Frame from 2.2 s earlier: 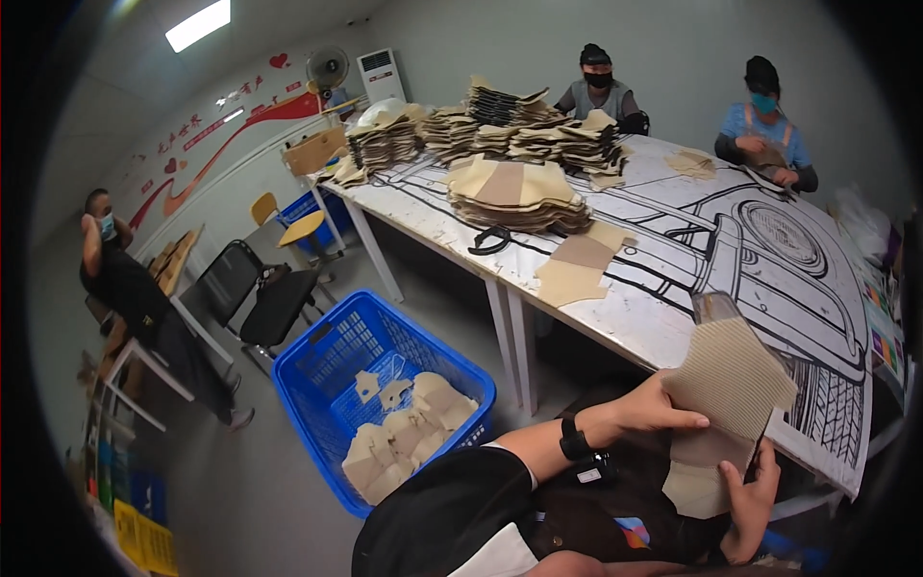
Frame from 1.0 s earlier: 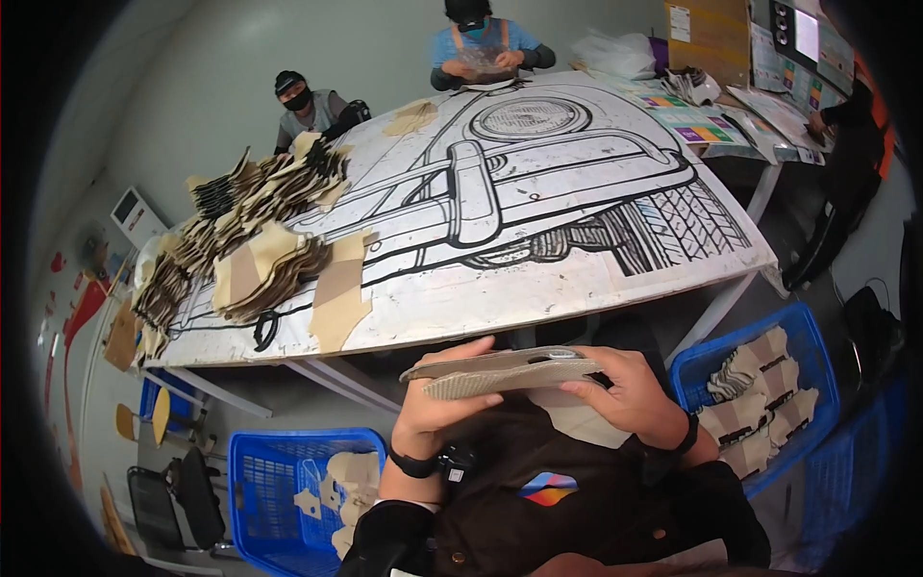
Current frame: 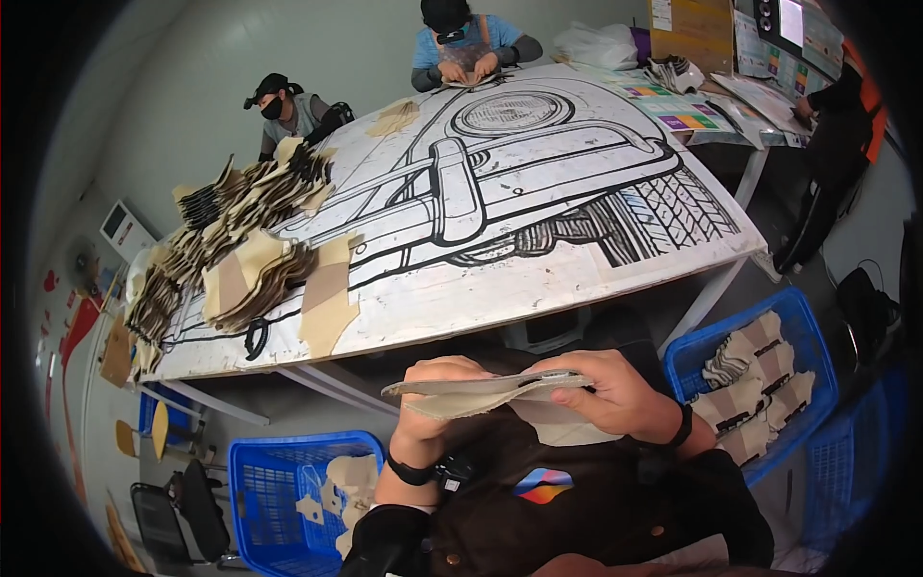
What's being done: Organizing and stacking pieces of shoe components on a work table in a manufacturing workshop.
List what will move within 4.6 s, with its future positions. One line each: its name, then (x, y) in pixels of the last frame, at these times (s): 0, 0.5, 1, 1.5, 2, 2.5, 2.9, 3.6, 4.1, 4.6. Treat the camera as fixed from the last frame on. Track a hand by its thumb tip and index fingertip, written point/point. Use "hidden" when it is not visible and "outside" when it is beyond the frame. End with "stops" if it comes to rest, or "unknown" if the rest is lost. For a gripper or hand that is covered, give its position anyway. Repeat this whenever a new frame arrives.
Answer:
beige mesh shoe panel with padded backing: (505, 397) (480, 430) (455, 414) (478, 420) (478, 410) (494, 402) (549, 322) (568, 336) (575, 327) (587, 375)
left hand: (480, 404)/(484, 376) (454, 434)/(465, 415) (429, 406)/(404, 373) (477, 437)/(480, 436) (481, 421)/(487, 407) (483, 403)/(477, 386) (436, 370)/(415, 371) (492, 389)/(473, 345) (533, 363)/(517, 299) (525, 398)/(531, 345)
right hand: (550, 396)/(531, 368) (526, 443)/(499, 410) (523, 436)/(501, 396) (528, 418)/(500, 388) (524, 418)/(495, 388) (526, 409)/(515, 370) (574, 424)/(550, 372) (584, 347)/(561, 326) (587, 342)/(579, 312) (619, 356)/(606, 291)

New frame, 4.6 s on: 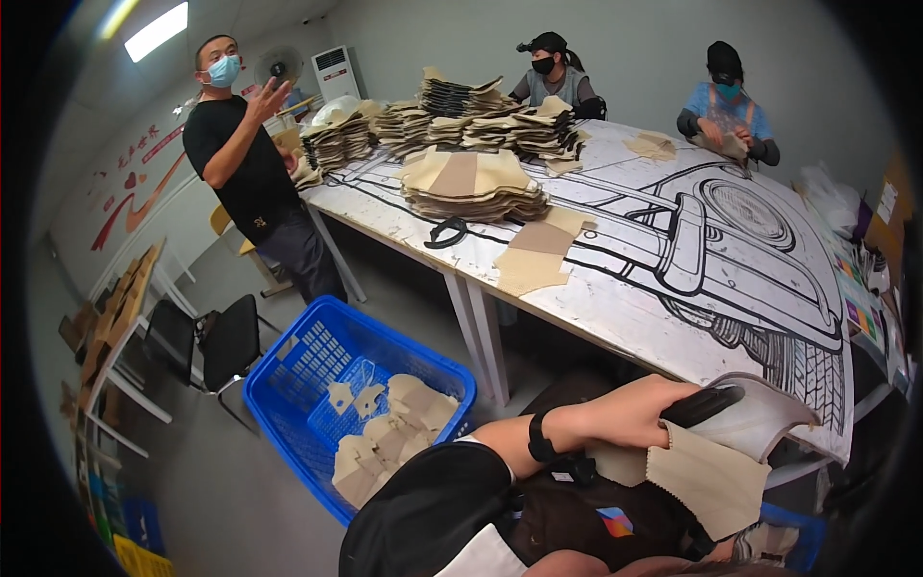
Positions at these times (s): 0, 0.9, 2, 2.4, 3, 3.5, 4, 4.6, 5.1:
beige mesh shoe panel with padded backing: (714, 450) (724, 441) (745, 432) (747, 431) (736, 414) (721, 422) (723, 429) (702, 420) (757, 405)
left hand: (675, 436)/(708, 399) (672, 412)/(700, 387) (690, 460)/(717, 422) (688, 445)/(704, 427) (699, 437)/(723, 395) (694, 435)/(719, 419) (706, 428)/(721, 422) (699, 383)/(725, 349) (664, 402)/(683, 375)
right hand: (737, 453)/(757, 400) (752, 431)/(758, 394) (758, 449)/(743, 417) (745, 467)/(770, 415) (741, 435)/(740, 422) (719, 465)/(731, 429) (735, 448)/(738, 430) (697, 444)/(701, 432) (773, 435)/(771, 399)

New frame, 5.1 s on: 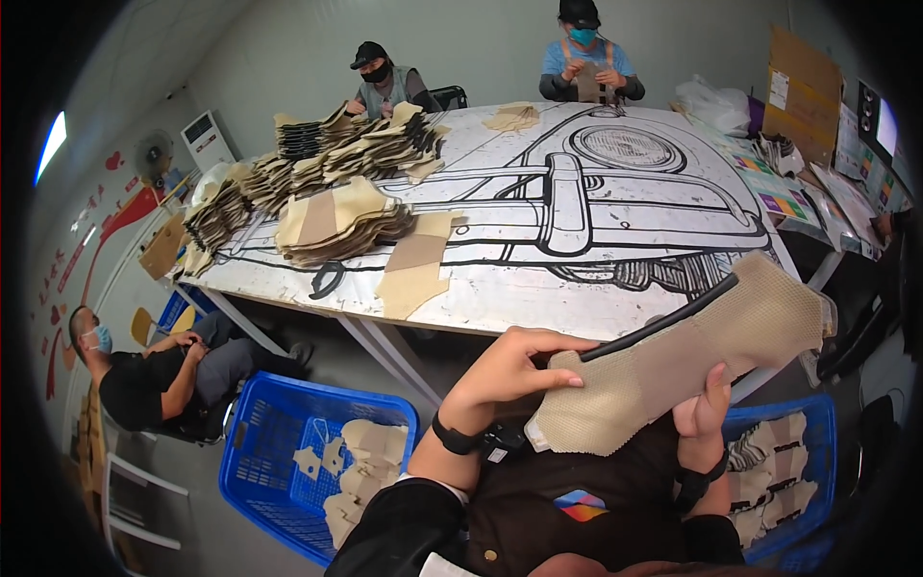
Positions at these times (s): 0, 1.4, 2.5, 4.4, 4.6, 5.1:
beige mesh shoe panel with padded backing: (678, 358) (726, 286) (762, 291) stops
white shoe lining with black foam strip: hidden hidden (582, 142) (554, 282) (566, 309) (575, 288)
left hand: (578, 380)/(590, 346) (612, 340)/(621, 300) (553, 315)/(555, 303) (490, 319)/(518, 316) (480, 313)/(493, 327) (509, 240)/(518, 231)
right hand: (721, 365)/(706, 328) (761, 297)/(758, 284) (613, 195)/(618, 199) (524, 386)/(520, 388) (519, 417)/(508, 411) (680, 305)/(682, 284)

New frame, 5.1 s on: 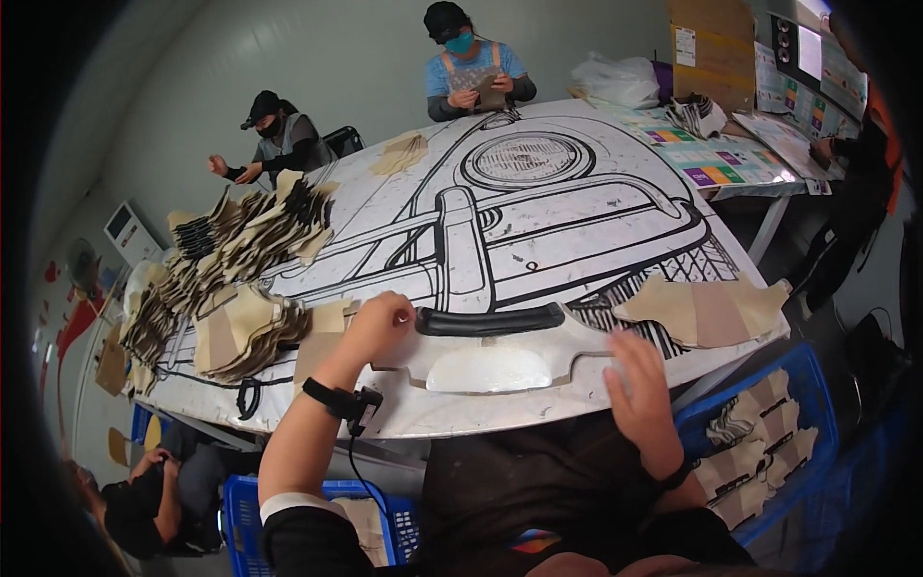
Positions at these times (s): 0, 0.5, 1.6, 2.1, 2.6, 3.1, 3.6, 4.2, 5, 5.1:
white shoe lining with black foam strip: (493, 351) (508, 366) (512, 349) stops
beige mesh shoe panel with brown center: (323, 335) (323, 335) (323, 297) (508, 358) (502, 359) (511, 376) (505, 376) (505, 374) (520, 367) (527, 367)
left hand: (405, 323)/(412, 310) (400, 357)/(406, 349) (269, 339)/(276, 310) (445, 410)/(424, 358) (455, 394)/(436, 369) (469, 417)/(452, 387) (463, 413)/(449, 383) (469, 412)/(455, 381) (450, 446)/(440, 420) (459, 437)/(449, 410)
right hand: (609, 372)/(608, 345) (629, 357)/(628, 335) (531, 454)/(517, 430) (551, 371)/(570, 327) (533, 393)/(544, 353) (541, 396)/(545, 360) (537, 399)/(534, 360) (538, 400)/(540, 374) (562, 421)/(563, 394) (574, 419)/(574, 393)

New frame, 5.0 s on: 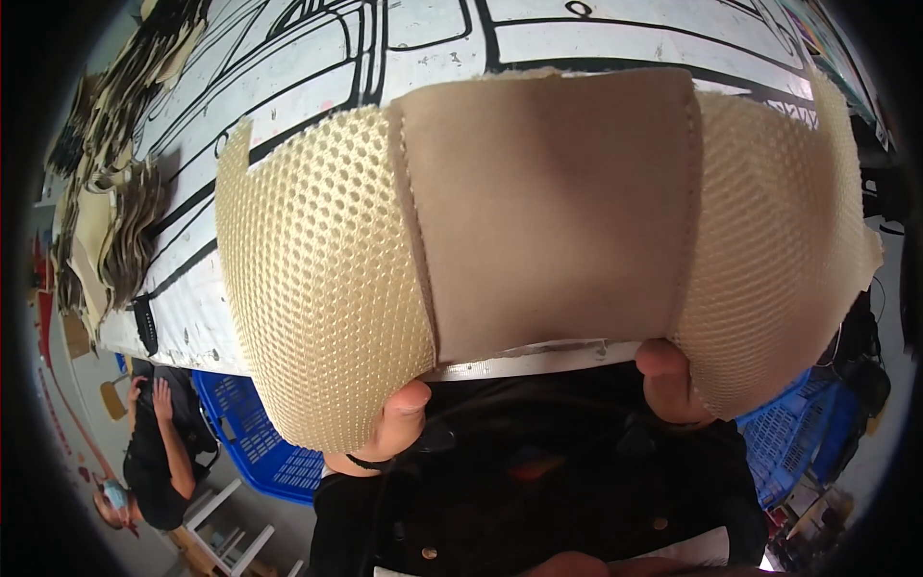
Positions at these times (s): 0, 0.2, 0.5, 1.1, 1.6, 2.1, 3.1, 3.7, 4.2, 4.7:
white shoe lining with black foam strip: (519, 161) (519, 161) (519, 161) (519, 161) (519, 161) (519, 161) (519, 161) (534, 150) (542, 150) (524, 154)
beige mesh shoe panel with brown center: (548, 216) (563, 218) (555, 236) (522, 259) (544, 257) (549, 257) (542, 251) (543, 251) (552, 252) (542, 255)
left hand: (418, 385)/(392, 331) (432, 375)/(405, 315) (457, 364)/(430, 292) (446, 369)/(406, 293) (460, 359)/(440, 294) (468, 345)/(450, 291) (452, 318)/(412, 274) (398, 327)/(374, 292) (397, 332)/(379, 307) (384, 340)/(355, 328)
right hand: (621, 343)/(638, 302) (637, 336)/(653, 298) (659, 347)/(670, 315) (583, 334)/(590, 306) (570, 333)/(591, 289) (570, 314)/(584, 266) (635, 317)/(686, 260) (655, 308)/(677, 270) (688, 315)/(717, 278) (678, 310)/(710, 319)

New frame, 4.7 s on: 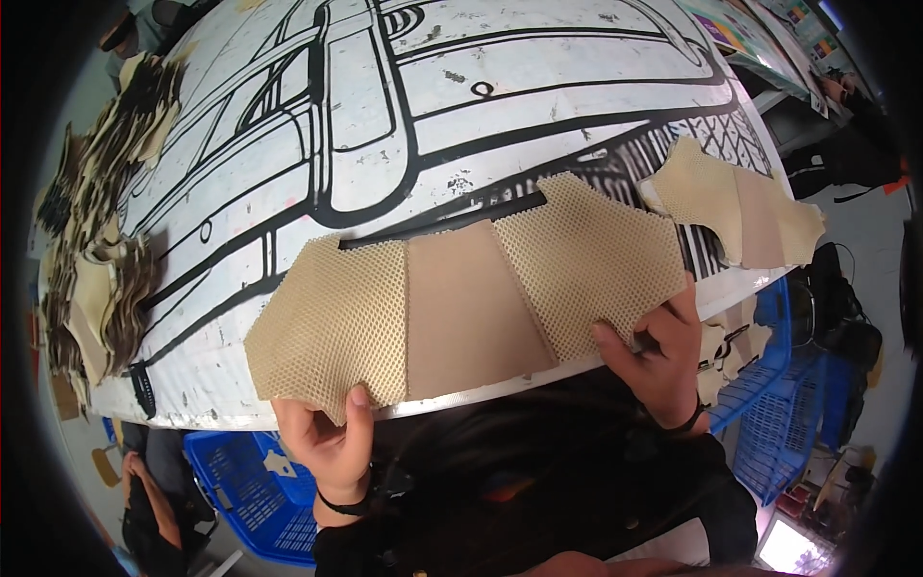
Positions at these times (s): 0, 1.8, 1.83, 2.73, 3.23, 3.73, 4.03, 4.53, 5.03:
white shoe lining with black foam strip: (454, 224) (550, 356) (574, 374) (531, 536) (525, 538) (510, 559) (484, 505) (411, 310) (494, 485)
beige mesh shoe panel with brown center: (469, 307) (510, 485) (511, 499) outside outside outside (493, 527) (496, 451) (642, 521)
left hand: (354, 389)/(331, 382) (416, 517)/(367, 499) (421, 530)/(374, 513) outside outside outside (413, 546)/(411, 523) (301, 519)/(311, 474) outside
right hand: (601, 332)/(633, 333) (576, 539)/(708, 531) (575, 554)/(711, 544) outside (565, 570)/outside outside (580, 572)/(569, 554) (537, 538)/(512, 429) (617, 536)/(650, 515)

